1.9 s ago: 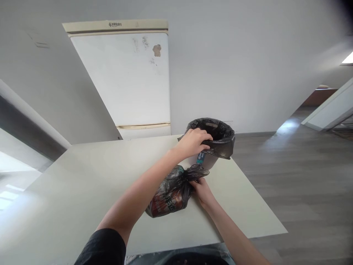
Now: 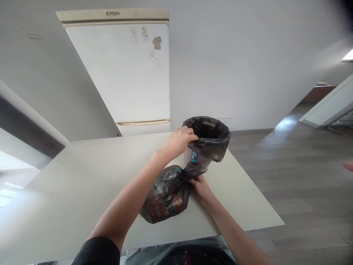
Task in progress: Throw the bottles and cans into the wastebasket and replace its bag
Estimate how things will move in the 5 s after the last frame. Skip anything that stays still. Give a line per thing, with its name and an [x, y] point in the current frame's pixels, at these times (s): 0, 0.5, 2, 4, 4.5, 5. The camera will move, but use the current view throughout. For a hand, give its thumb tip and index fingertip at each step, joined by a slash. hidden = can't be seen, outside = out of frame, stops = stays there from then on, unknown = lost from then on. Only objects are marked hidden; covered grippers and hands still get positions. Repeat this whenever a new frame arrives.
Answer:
filled black trash bag: [167, 194] [166, 198] [161, 197] [241, 160] [213, 198] [172, 196]
left hand: [185, 138]/[198, 142] [189, 139]/[196, 140] [138, 189]/[143, 178] [161, 186]/[164, 188] [167, 195]/[169, 183] [147, 193]/[149, 175]
right hand: [186, 179]/[185, 173] [187, 179]/[186, 174] [182, 177]/[181, 173] [261, 150]/[262, 152] [235, 183]/[236, 181] [196, 176]/[196, 175]

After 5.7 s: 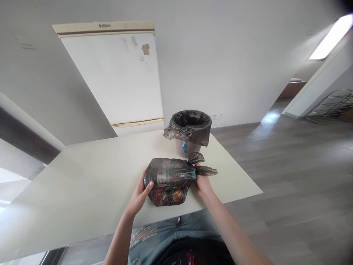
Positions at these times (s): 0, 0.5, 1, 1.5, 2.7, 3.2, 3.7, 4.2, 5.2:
filled black trash bag: [170, 181] [199, 182] stops
left hand: [151, 181]/[148, 168] [183, 185]/[174, 168] [182, 183]/[175, 168] [181, 182]/[177, 168] [166, 182]/[167, 185] stops
right hand: [192, 164]/[191, 164] [213, 164]/[215, 164] [214, 164]/[216, 164] [218, 162]/[217, 159] [216, 166]/[217, 161] [216, 167]/[218, 161] [216, 166]/[217, 161] [216, 165]/[217, 159] [217, 165]/[217, 157]

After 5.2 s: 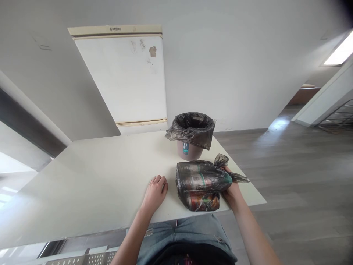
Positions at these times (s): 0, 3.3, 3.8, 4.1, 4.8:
left hand: [164, 183]/[165, 187] [129, 186]/[133, 185] [122, 184]/[121, 189] stops
right hand: [218, 169]/[218, 161] [214, 172]/[216, 168] [215, 175]/[217, 168] stops

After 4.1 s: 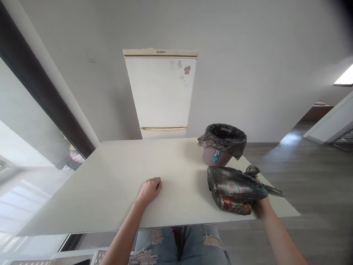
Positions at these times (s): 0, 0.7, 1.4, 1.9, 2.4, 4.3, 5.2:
filled black trash bag: [234, 189] [235, 189] [235, 189] [235, 189] [228, 191] [214, 186] [173, 184]
left hand: [159, 183]/[159, 188] [159, 182]/[158, 188] [159, 183]/[157, 188] [166, 180]/[167, 183] [251, 174]/[250, 171] [194, 158]/[193, 160] [138, 163]/[140, 163]
right hand: [248, 181]/[247, 175] [248, 182]/[248, 175] [248, 182]/[248, 177] [250, 181]/[250, 176] [252, 168]/[252, 166] [231, 176]/[228, 175] [202, 172]/[202, 164]

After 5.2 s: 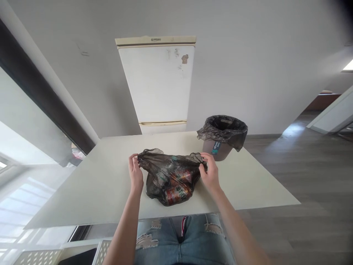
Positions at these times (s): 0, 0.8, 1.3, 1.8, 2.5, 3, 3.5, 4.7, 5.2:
filled black trash bag: [172, 177] [172, 176] [170, 177] [167, 182] [168, 183] [169, 184] [169, 184] [168, 182] [160, 185]
clear plastic bottle with teal cap: hidden hidden hidden [165, 174] [165, 174] [167, 174] [172, 166] [240, 104] [151, 161]
left hand: [137, 158]/[139, 158] [158, 180]/[155, 170] [158, 173]/[158, 169] [133, 194]/[134, 184] [152, 187]/[150, 177] [153, 186]/[149, 174] [151, 185]/[147, 175] [151, 187]/[149, 178] [155, 172]/[144, 159]
right hand: [201, 164]/[201, 157] [184, 182]/[176, 184] [182, 191]/[177, 190] [194, 198]/[194, 203] [183, 170]/[178, 171] [180, 171]/[177, 167] [182, 157]/[181, 152] [255, 101]/[264, 82] [162, 152]/[156, 141]

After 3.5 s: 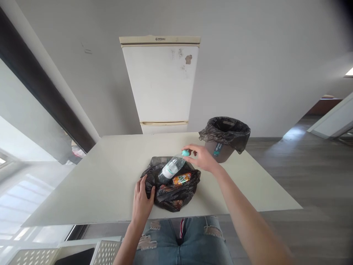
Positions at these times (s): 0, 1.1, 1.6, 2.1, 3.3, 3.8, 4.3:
filled black trash bag: [171, 184] [170, 182] [163, 186] [163, 186] [163, 186] [163, 186] [166, 182]
clear plastic bottle with teal cap: [173, 166] [246, 105] [153, 161] hidden [121, 150] stops
orange soda can: [181, 179] [181, 179] [181, 179] [178, 180] [135, 149] [140, 151] [140, 152]
left hand: [152, 186]/[147, 175] [151, 187]/[149, 177] [156, 172]/[145, 158] unknown
right hand: [184, 157]/[182, 153] [260, 102]/[270, 83] [165, 152]/[159, 140] [182, 180]/[175, 180] [181, 170]/[177, 168] [173, 183]/[172, 185] [168, 198]/[171, 191]

